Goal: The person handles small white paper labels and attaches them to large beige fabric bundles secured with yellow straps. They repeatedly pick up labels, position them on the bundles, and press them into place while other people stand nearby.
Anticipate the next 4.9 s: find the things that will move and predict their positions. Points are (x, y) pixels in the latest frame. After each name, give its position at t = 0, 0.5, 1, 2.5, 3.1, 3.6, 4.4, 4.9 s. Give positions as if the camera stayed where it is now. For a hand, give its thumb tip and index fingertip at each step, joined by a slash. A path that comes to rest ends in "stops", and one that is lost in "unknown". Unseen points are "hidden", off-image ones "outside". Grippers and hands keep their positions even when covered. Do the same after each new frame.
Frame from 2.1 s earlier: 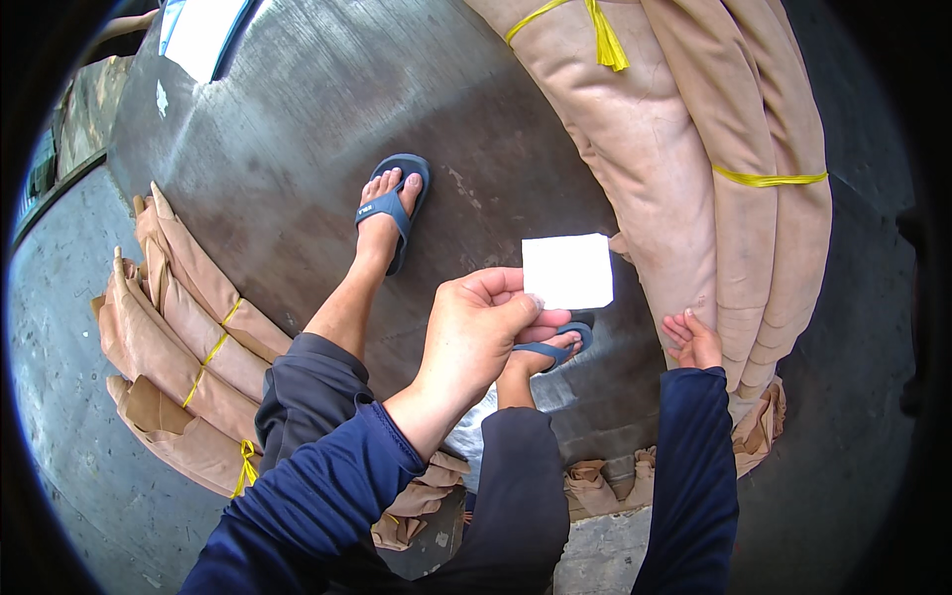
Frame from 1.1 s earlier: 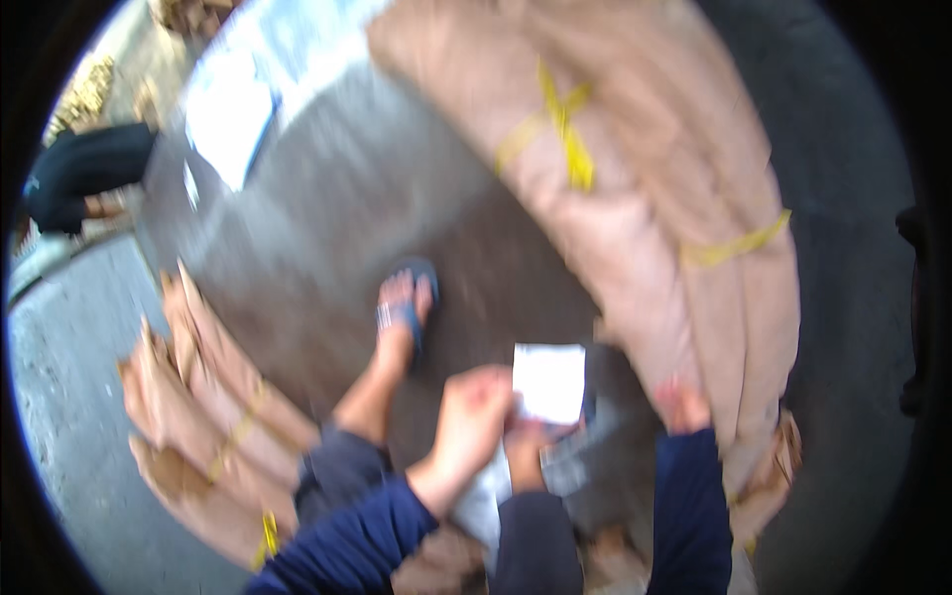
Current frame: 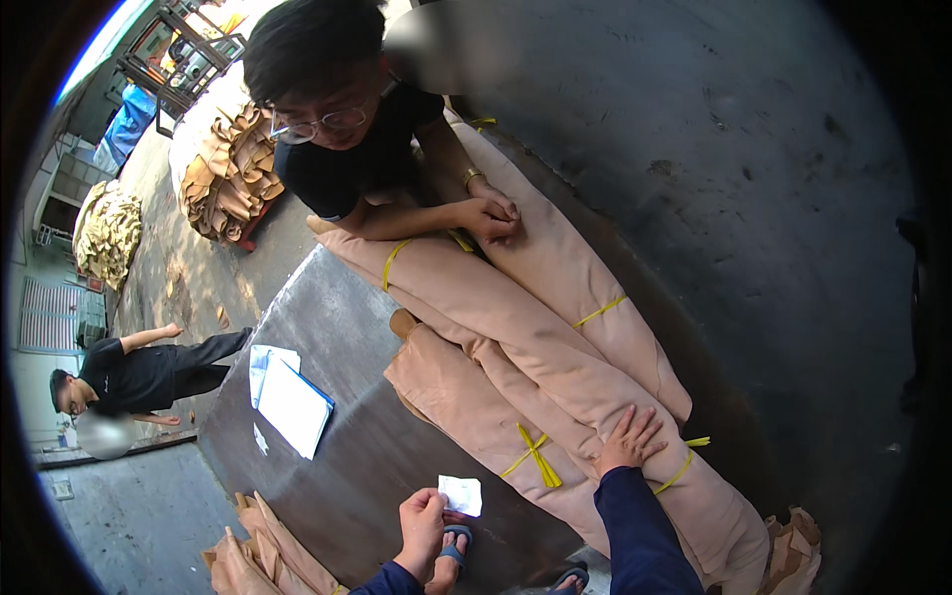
small white paper label: (460, 495) (472, 456) (462, 427) (415, 339) (424, 362) (440, 364) (417, 343) (379, 301)
left hand: (441, 495)/(448, 499) (455, 447)/(465, 451) (444, 414)/(450, 421) (383, 340)/(398, 346) (393, 360)/(407, 367) (408, 360)/(423, 368) (387, 344)/(402, 349) (360, 308)/(366, 312)
right hand: (597, 454)/(635, 408) (604, 443)/(624, 418) (610, 454)/(629, 429) (645, 428)/(654, 401) stops

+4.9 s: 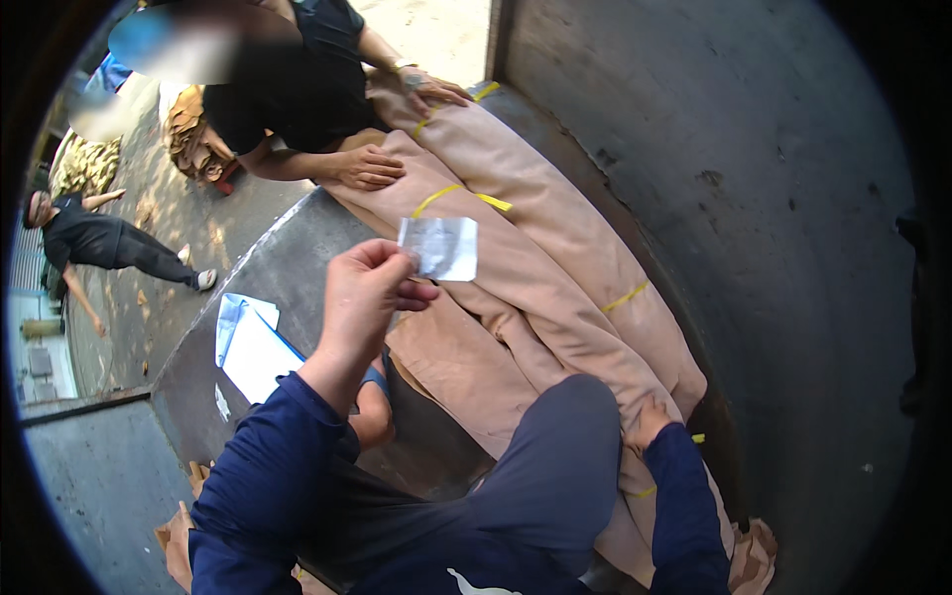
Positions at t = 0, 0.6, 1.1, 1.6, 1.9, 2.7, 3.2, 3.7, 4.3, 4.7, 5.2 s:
small white paper label: (439, 248) (388, 148) (504, 153) (529, 198) (522, 213) (505, 212) (500, 214) (498, 220) (499, 223) (495, 224) (509, 239)
left hand: (414, 254)/(418, 261) (372, 156)/(377, 157) (470, 155)/(480, 158) (487, 191)/(495, 198) (476, 203)/(485, 213) (468, 206)/(479, 215) (463, 208)/(474, 214) (466, 219)/(477, 223) (466, 222)/(476, 225) (468, 223)/(475, 225) (484, 235)/(485, 238)
right hand: (628, 421)/(645, 397) (611, 298)/(629, 307) (633, 281)/(637, 292) (522, 180)/(513, 184) (513, 198)/(505, 199) (503, 204)/(489, 205) (495, 204)/(490, 204) (498, 210)/(491, 210) (501, 215)/(489, 214) (496, 218)/(489, 218) (520, 240)/(505, 234)

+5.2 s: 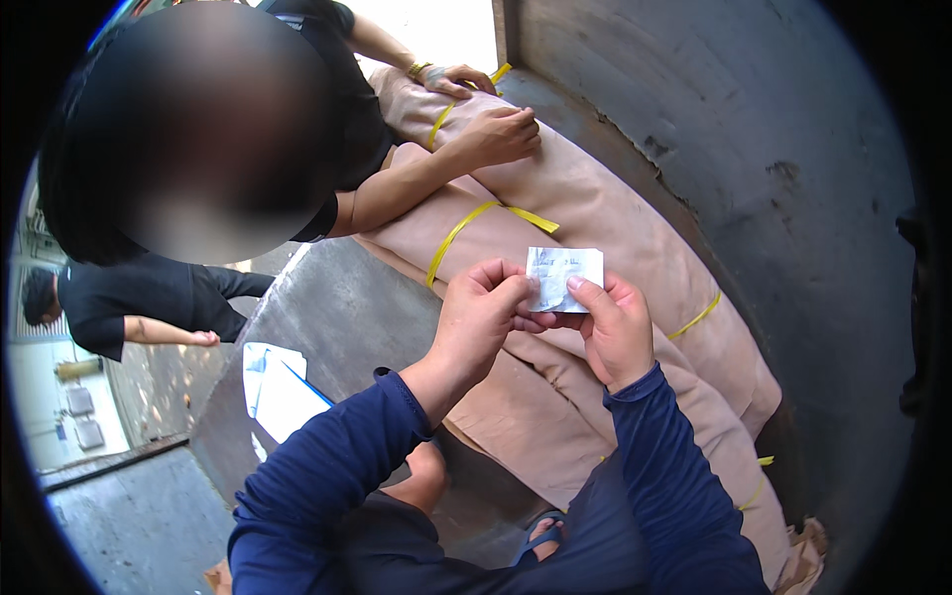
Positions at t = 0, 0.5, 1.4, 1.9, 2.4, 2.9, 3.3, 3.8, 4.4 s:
small white paper label: (564, 280) (591, 332) (488, 273) (406, 205) (391, 200) (385, 184) (327, 21) stops
left hand: (530, 278)/(532, 280) (523, 299)/(526, 303) (469, 258)/(460, 256) (419, 218)/(409, 196) (408, 216)/(390, 191) (412, 214)/(390, 192) (500, 322)/(500, 304) (481, 202)/(484, 209) (508, 309)/(508, 257)
right hand: (578, 281)/(558, 272) (559, 309)/(543, 305) (576, 290)/(573, 305) (581, 302)/(586, 315) (579, 302)/(585, 311) (577, 302)/(582, 310) (572, 305)/(579, 313) stops

